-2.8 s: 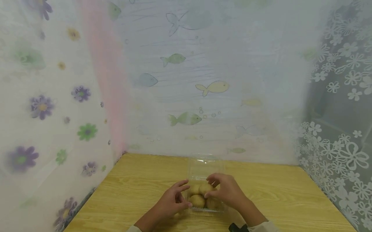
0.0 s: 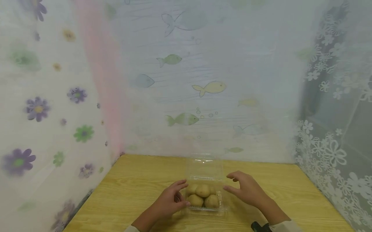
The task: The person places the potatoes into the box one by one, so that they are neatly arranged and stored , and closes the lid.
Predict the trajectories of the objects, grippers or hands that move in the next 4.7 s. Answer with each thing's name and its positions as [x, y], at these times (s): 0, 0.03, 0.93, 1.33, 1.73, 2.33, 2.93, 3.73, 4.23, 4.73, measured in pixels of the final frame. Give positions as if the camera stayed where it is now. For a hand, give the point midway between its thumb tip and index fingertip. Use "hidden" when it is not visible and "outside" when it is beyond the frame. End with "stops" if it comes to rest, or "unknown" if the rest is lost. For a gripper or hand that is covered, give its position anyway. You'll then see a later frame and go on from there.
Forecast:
left hand: [188, 193] [188, 193] [183, 169] [185, 167] [185, 166] [185, 166] [183, 169] [182, 172] [183, 174] [184, 178]
right hand: [223, 181] [223, 181] [220, 172] [220, 172] [219, 171] [219, 170] [221, 172] [225, 175] [226, 178] [223, 181]

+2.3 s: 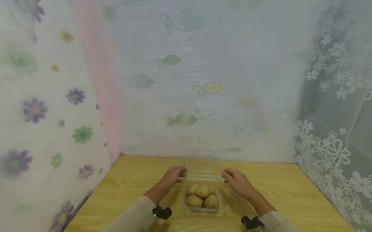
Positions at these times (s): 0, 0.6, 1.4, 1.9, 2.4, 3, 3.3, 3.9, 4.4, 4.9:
clear plastic box with hinged lid: [203, 186] [203, 188] [204, 191] [204, 195] stops
left hand: [184, 167] [183, 169] [182, 172] [183, 175] [184, 179] [184, 183] [184, 185] [183, 196] [182, 208] [182, 207]
right hand: [219, 171] [221, 172] [225, 176] [226, 178] [224, 182] [224, 184] [224, 185] [225, 197] [228, 210] [225, 210]

